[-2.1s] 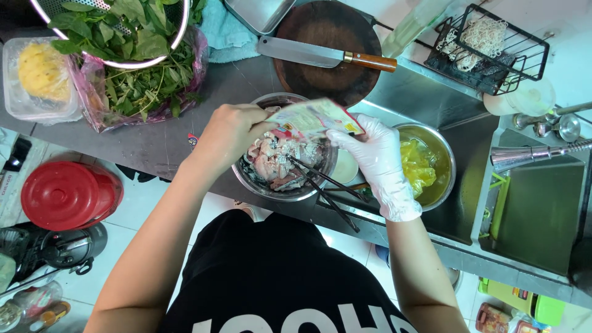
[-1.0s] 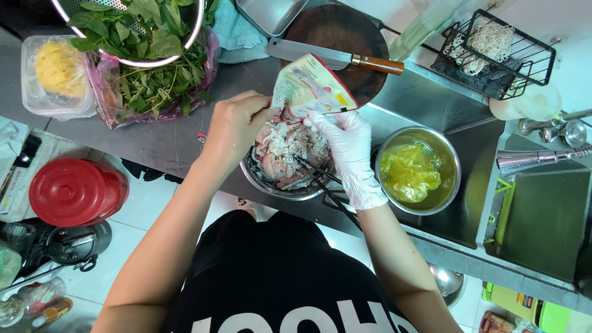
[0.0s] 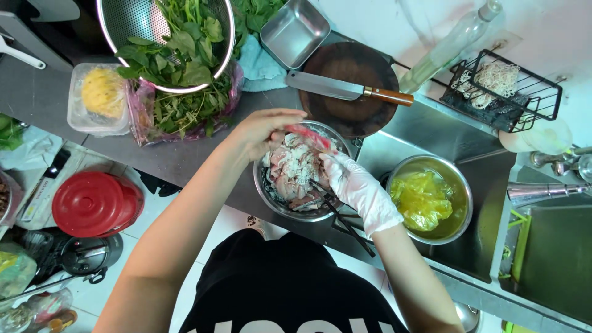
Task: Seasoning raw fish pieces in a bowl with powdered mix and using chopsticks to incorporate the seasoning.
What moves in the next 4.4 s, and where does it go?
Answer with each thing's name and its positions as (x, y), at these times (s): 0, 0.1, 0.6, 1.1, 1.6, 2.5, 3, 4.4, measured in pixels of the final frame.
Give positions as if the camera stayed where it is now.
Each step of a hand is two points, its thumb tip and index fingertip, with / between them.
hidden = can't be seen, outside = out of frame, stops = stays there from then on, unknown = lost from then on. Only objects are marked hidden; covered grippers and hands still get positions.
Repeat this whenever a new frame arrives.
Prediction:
red seasoning mix packet: (308, 137) (305, 132) (221, 91) (214, 103) stops
pair of dark chopsticks: (344, 215) (344, 215) (344, 215) (342, 190) (337, 177) (328, 205) (378, 178) (353, 154)
steel bowl of raw fish pieces: (303, 172) (303, 172) (303, 172) (303, 172) (295, 161) stops
left hand: (295, 121)/(302, 116) (282, 116)/(292, 108) (199, 103)/(215, 95) (234, 159)/(225, 152) (255, 166)/(249, 159) (257, 165)/(250, 154) (259, 165)/(252, 154) (258, 163)/(253, 150)
right hand: (335, 154)/(331, 153) (338, 154)/(330, 154) (383, 213)/(392, 189) (353, 185)/(345, 182) (328, 171)/(326, 161) (322, 207)/(319, 197) (362, 182)/(356, 172) (361, 151)/(357, 147)

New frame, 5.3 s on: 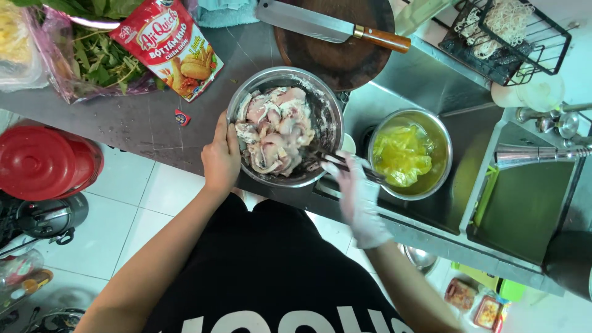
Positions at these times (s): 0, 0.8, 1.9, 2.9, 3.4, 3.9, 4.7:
pair of dark chopsticks: (347, 166) (289, 174) (321, 181) (366, 109) (355, 139) (321, 127) (317, 177)
right hand: (350, 154)/(343, 154) (280, 174)/(276, 163) (310, 175)/(304, 168) (371, 100)/(366, 101) (349, 138)/(343, 133) (308, 126)/(303, 122) (312, 186)/(303, 171)

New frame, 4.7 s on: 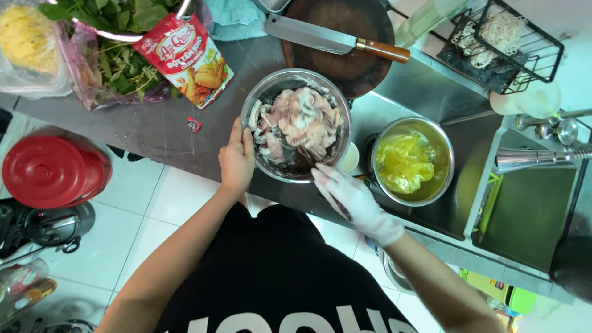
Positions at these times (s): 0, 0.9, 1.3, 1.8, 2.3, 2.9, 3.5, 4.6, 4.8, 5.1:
pair of dark chopsticks: (326, 183) (382, 146) (344, 170) (375, 120) (359, 158) (370, 166) (387, 159) (366, 174) (351, 179) (345, 156)
right hand: (320, 192)/(312, 177) (385, 139)/(380, 139) (344, 162)/(340, 160) (375, 121)/(370, 116) (356, 149)/(351, 151) (370, 154)/(363, 152) (394, 153)/(387, 149) (349, 164)/(352, 162) (336, 172)/(341, 167) (338, 157)/(340, 151)

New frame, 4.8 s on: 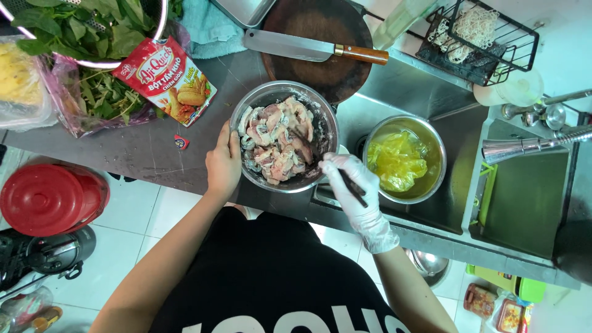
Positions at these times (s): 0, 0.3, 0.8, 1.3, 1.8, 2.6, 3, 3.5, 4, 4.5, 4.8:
pair of dark chopsticks: (339, 175) (332, 153) (369, 138) (366, 153) (350, 136) (378, 155) (354, 159) (367, 182) (355, 171) (351, 162) (355, 161)
right hand: (324, 169)/(328, 164) (325, 154)/(326, 148) (388, 132)/(383, 133) (385, 142)/(370, 147) (356, 127)/(350, 128) (387, 145)/(378, 143) (345, 152)/(344, 152) (359, 172)/(357, 174) (353, 164)/(346, 163) (346, 145)/(337, 143) (357, 145)/(343, 143)

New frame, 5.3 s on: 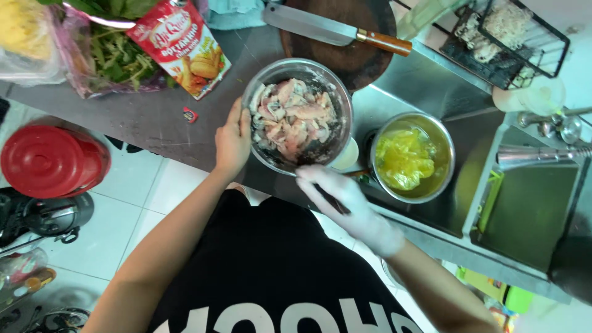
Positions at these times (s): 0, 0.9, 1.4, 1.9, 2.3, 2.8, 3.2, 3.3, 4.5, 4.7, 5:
pair of dark chopsticks: (322, 191) (342, 206) (307, 178) (301, 114) (365, 156) (314, 168) (338, 162) (322, 157) (312, 139) (321, 134) (370, 142)
right hand: (310, 187)/(308, 175) (323, 198)/(322, 185) (297, 172)/(294, 161) (299, 111)/(296, 108) (345, 145)/(344, 144) (306, 170)/(307, 157) (329, 156)/(326, 153) (322, 157)/(319, 153) (312, 131)/(308, 123) (328, 132)/(327, 117) (365, 129)/(361, 114)

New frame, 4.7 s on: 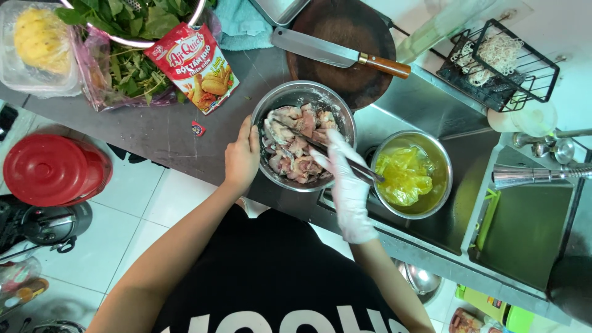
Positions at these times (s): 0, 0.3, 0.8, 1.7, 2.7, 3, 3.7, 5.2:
pair of dark chopsticks: (328, 151) (377, 160) (324, 154) (398, 153) (402, 180) (347, 161) (371, 175) (328, 185)
right hand: (336, 149)/(335, 134) (373, 148)/(368, 133) (326, 147)/(318, 142) (394, 140)/(386, 134) (396, 166)/(387, 160) (353, 150)/(343, 147) (364, 166)/(357, 162) (323, 182)/(318, 173)

